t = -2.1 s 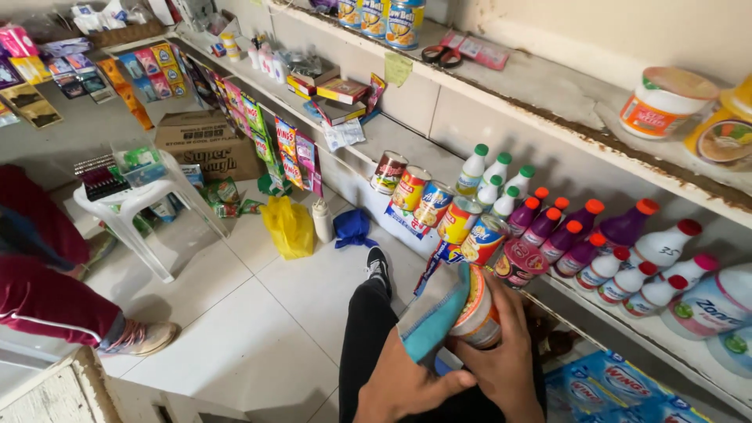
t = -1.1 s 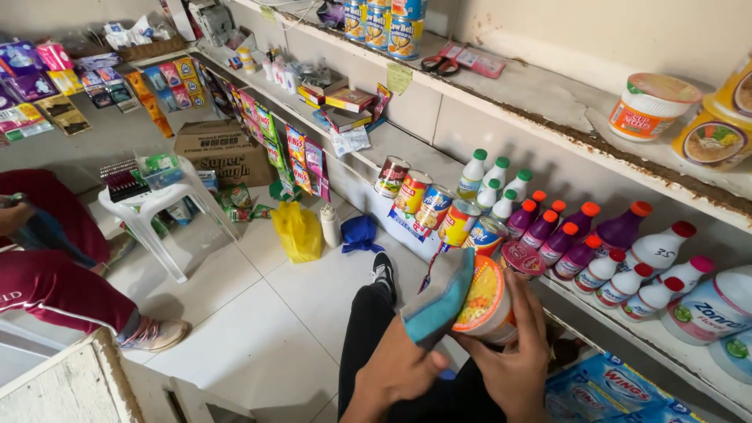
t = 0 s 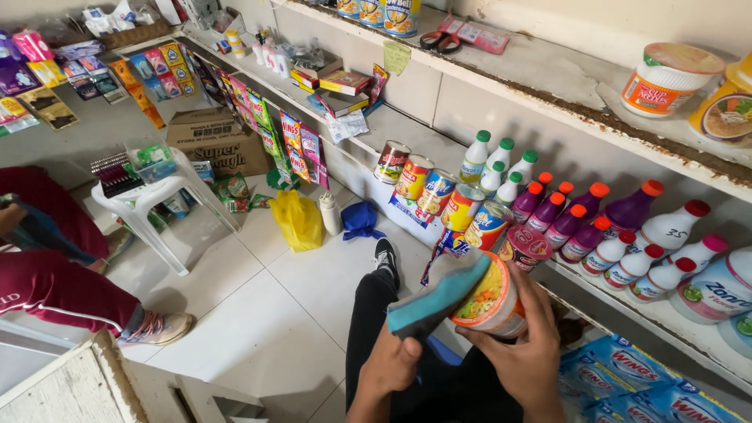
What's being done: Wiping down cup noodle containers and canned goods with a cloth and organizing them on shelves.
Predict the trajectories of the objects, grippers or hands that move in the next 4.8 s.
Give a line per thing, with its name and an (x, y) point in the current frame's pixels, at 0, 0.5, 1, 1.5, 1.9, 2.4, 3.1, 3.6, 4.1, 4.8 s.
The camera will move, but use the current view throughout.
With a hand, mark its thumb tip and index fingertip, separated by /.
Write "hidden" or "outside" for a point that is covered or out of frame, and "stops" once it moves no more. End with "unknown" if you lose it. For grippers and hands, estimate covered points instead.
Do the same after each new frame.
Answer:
teal and grey cloth: (437, 300) (439, 300) (440, 301) (439, 295) (433, 287) (446, 298) (432, 295) (422, 297) (424, 299) (429, 302)
left hand: (413, 341)/(445, 297) (420, 357)/(445, 304) (432, 352)/(452, 305) (450, 326)/(457, 302) (457, 317)/(456, 280) (476, 354)/(473, 286) (453, 329)/(454, 293) (437, 327)/(441, 306) (424, 328)/(445, 321) (434, 330)/(454, 294)
right hand: (460, 331)/(513, 265) (461, 324)/(510, 262) (462, 321)/(511, 263) (462, 321)/(509, 265) (462, 334)/(498, 269) (461, 340)/(489, 275) (468, 332)/(520, 268) (464, 335)/(515, 268) (478, 348)/(502, 284) (509, 345)/(519, 296)

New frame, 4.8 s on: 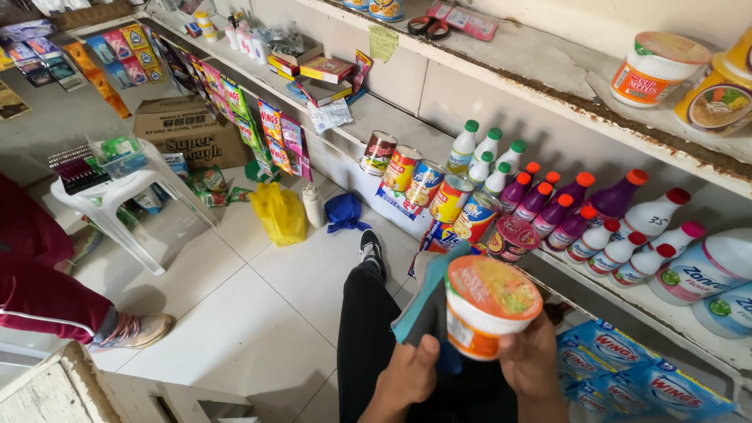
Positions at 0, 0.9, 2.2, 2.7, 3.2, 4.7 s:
left hand: (432, 333)/(450, 293) (458, 354)/(461, 292) (456, 352)/(452, 281) (446, 345)/(451, 302) (455, 351)/(454, 297) (461, 358)/(463, 292)
right hand: (504, 341)/(510, 290) (523, 334)/(514, 287) (495, 347)/(513, 296) (499, 347)/(511, 296) (497, 349)/(516, 293) (524, 342)/(525, 289)

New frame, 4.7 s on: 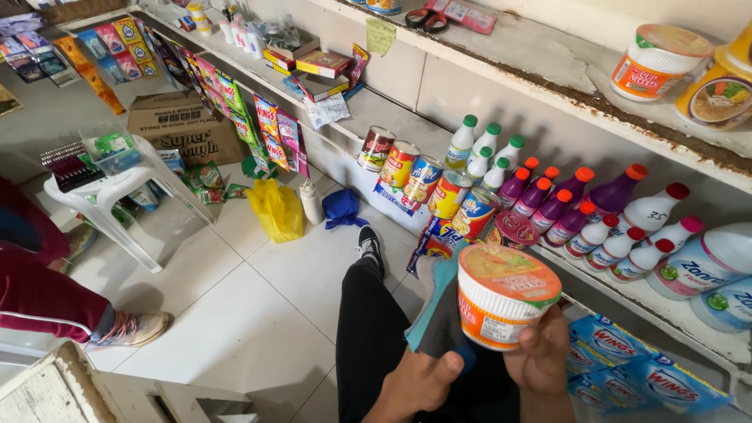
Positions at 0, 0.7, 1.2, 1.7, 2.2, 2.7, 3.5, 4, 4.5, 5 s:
orange and white Cup Noodles container: (504, 296) (494, 283) (488, 287) (488, 290) (491, 295) (491, 299) (476, 281) (481, 293) (490, 293) (491, 277)
teal and grey cloth: (436, 305) (428, 300) (425, 298) (424, 297) (426, 299) (428, 300) (425, 294) (425, 299) (430, 302) (421, 292)
left hand: (461, 352)/(462, 285) (460, 355)/(448, 280) (453, 349)/(451, 284) (452, 348)/(451, 277) (453, 349)/(448, 280) (452, 349)/(449, 284) (453, 344)/(442, 275) (444, 321)/(445, 277) (452, 326)/(455, 277) (444, 339)/(438, 286)
right hand: (523, 334)/(524, 280) (485, 325)/(519, 267) (487, 330)/(514, 276) (489, 336)/(514, 274) (495, 340)/(511, 280) (503, 344)/(513, 282) (507, 307)/(515, 259) (492, 326)/(500, 278) (523, 319)/(513, 275) (501, 311)/(519, 260)

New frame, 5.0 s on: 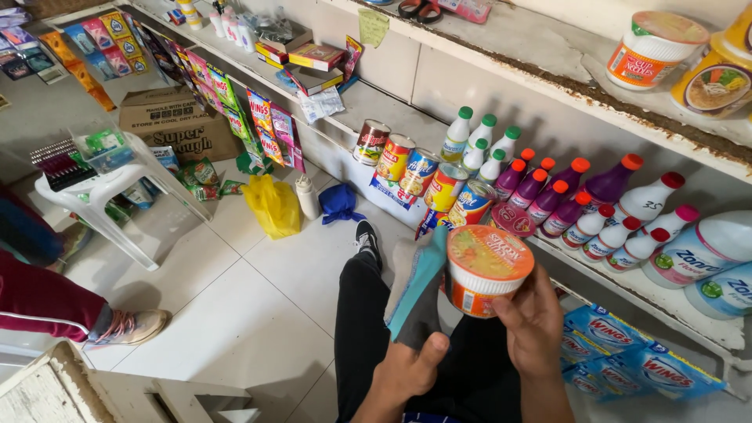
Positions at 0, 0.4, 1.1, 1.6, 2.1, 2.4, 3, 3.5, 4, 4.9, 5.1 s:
orange and white Cup Noodles container: (486, 271) (481, 283) (485, 281) (479, 290) (473, 293) (470, 295) (468, 291) (475, 294) (482, 281) (467, 297) (465, 284)
teal and grey cloth: (416, 288) (420, 287) (424, 295) (424, 293) (411, 288) (422, 291) (397, 282) (427, 287) (429, 280) (425, 268) (423, 264)
left hand: (440, 334)/(434, 282) (456, 321)/(447, 270) (449, 332)/(450, 284) (470, 338)/(458, 276) (441, 318)/(429, 265) (470, 333)/(450, 264) (436, 297)/(434, 245) (468, 324)/(454, 262) (457, 313)/(449, 262) (446, 302)/(441, 274) (435, 285)/(436, 280)
right hand: (497, 305)/(514, 254) (471, 321)/(500, 258) (470, 317)/(502, 257) (456, 333)/(483, 264) (459, 332)/(481, 269) (451, 336)/(467, 270) (462, 329)/(484, 266) (459, 332)/(480, 270) (465, 317)/(499, 256) (494, 277)/(465, 272) (491, 289)/(480, 263)

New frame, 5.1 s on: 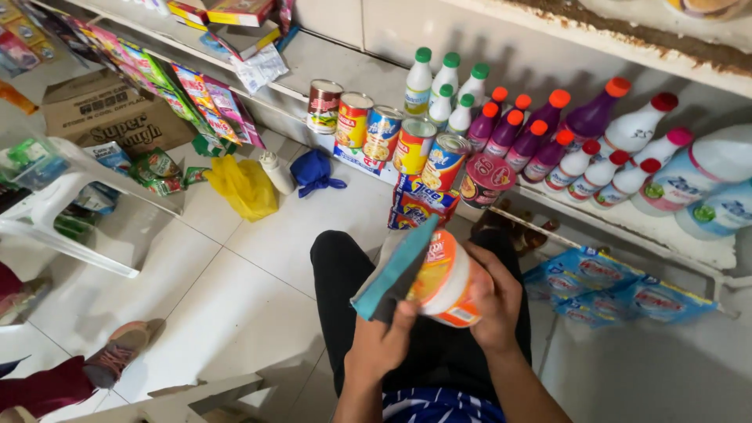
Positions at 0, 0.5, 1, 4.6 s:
orange and white Cup Noodles container: (449, 280) (439, 256) (450, 298) outside
left hand: (410, 302)/(414, 285) (393, 313)/(400, 279) (418, 325)/(419, 289) unknown
right hand: (478, 286)/(464, 249) (422, 288)/(448, 234) (464, 263)/(437, 271) outside

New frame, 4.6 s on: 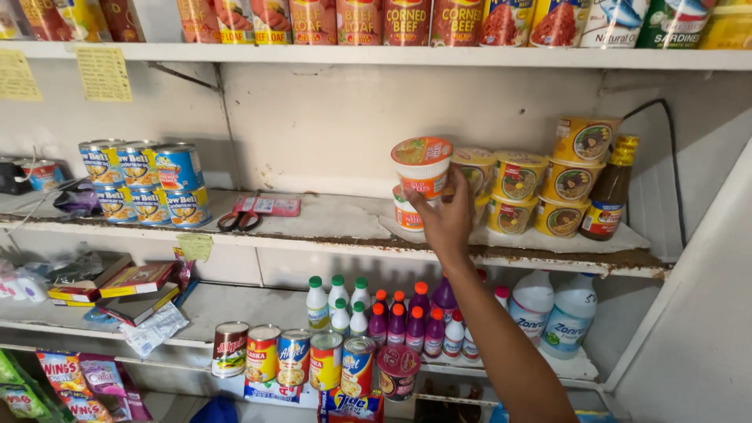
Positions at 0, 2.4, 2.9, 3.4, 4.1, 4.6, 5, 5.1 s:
orange and white Cup Noodles container: (422, 167) (407, 189) (407, 189) (407, 189) hidden hidden hidden hidden
pink noodle cup: (397, 370) (397, 370) (397, 370) (397, 370) (382, 372) (399, 406) outside outside
right hand: (402, 192)/(448, 166) (401, 217)/(424, 194) (404, 219)/(426, 202) (395, 346)/(400, 330) (380, 407)/(395, 382) outside/(424, 399) outside outside/(447, 420)

